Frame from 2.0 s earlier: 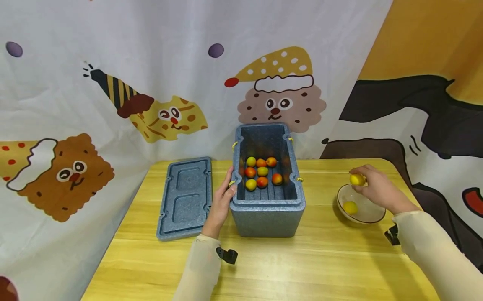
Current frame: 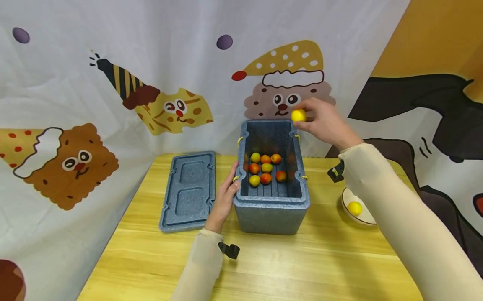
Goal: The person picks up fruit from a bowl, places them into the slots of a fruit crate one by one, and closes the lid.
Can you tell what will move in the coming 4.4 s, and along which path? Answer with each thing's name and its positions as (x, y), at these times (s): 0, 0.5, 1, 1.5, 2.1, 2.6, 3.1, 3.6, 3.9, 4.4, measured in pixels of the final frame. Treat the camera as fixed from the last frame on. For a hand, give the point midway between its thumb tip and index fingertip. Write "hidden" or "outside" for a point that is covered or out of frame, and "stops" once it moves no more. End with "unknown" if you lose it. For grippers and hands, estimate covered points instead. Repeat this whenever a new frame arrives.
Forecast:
small yellow fruit: (299, 116) (282, 120) (272, 130) (279, 166) stops
right hand: (296, 117) (278, 120) (268, 132) (272, 131) (306, 123) (342, 140) (357, 157) (364, 177) (365, 188) (361, 197)

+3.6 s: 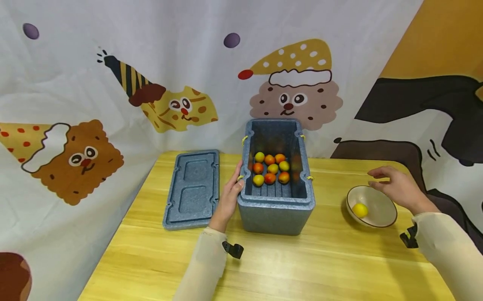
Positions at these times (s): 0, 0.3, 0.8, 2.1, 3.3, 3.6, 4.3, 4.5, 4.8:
small yellow fruit: (360, 210) (360, 210) (360, 210) (359, 206) (340, 146) (332, 136) (299, 126) (290, 128) (282, 129)
right hand: (371, 178) (371, 189) (367, 198) (357, 205) (340, 142) (331, 134) (298, 125) (289, 127) (281, 129)

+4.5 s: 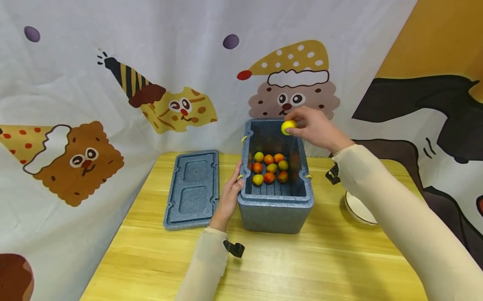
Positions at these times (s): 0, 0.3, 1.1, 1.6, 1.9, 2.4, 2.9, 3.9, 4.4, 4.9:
small yellow fruit: (288, 127) (281, 129) (277, 158) stops
blue-gray foam crate lid: (192, 188) (192, 188) (192, 188) (192, 188) (192, 188) (192, 188) (192, 188) (195, 190) (192, 193) (172, 175)
right hand: (288, 126) (280, 128) (279, 131) (276, 137) (257, 151) (216, 180) (205, 195) (218, 202) (216, 204) (197, 188)

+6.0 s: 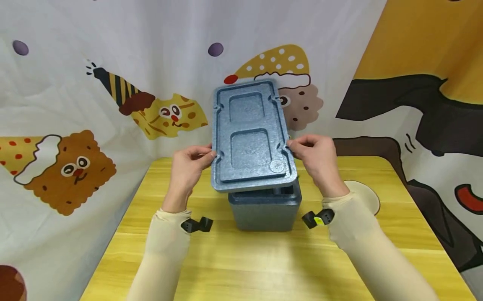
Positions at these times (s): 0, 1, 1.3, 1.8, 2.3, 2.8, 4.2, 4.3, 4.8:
blue-gray foam crate lid: (250, 132) (266, 110) (282, 104) (284, 125) (278, 154) (272, 152) (262, 152) stops
left hand: (215, 153) (229, 137) (229, 133) (230, 144) (225, 142) (227, 142) (233, 146) stops
right hand: (290, 143) (317, 133) (325, 131) (330, 131) (323, 131) (315, 129) (295, 139) stops

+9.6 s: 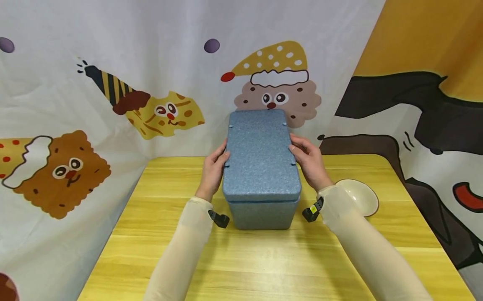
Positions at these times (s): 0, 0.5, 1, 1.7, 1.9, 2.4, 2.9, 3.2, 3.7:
left hand: (228, 146) (229, 144) (230, 146) (230, 156) stops
right hand: (292, 140) (293, 138) (294, 141) (293, 147) (293, 147) (295, 150) stops

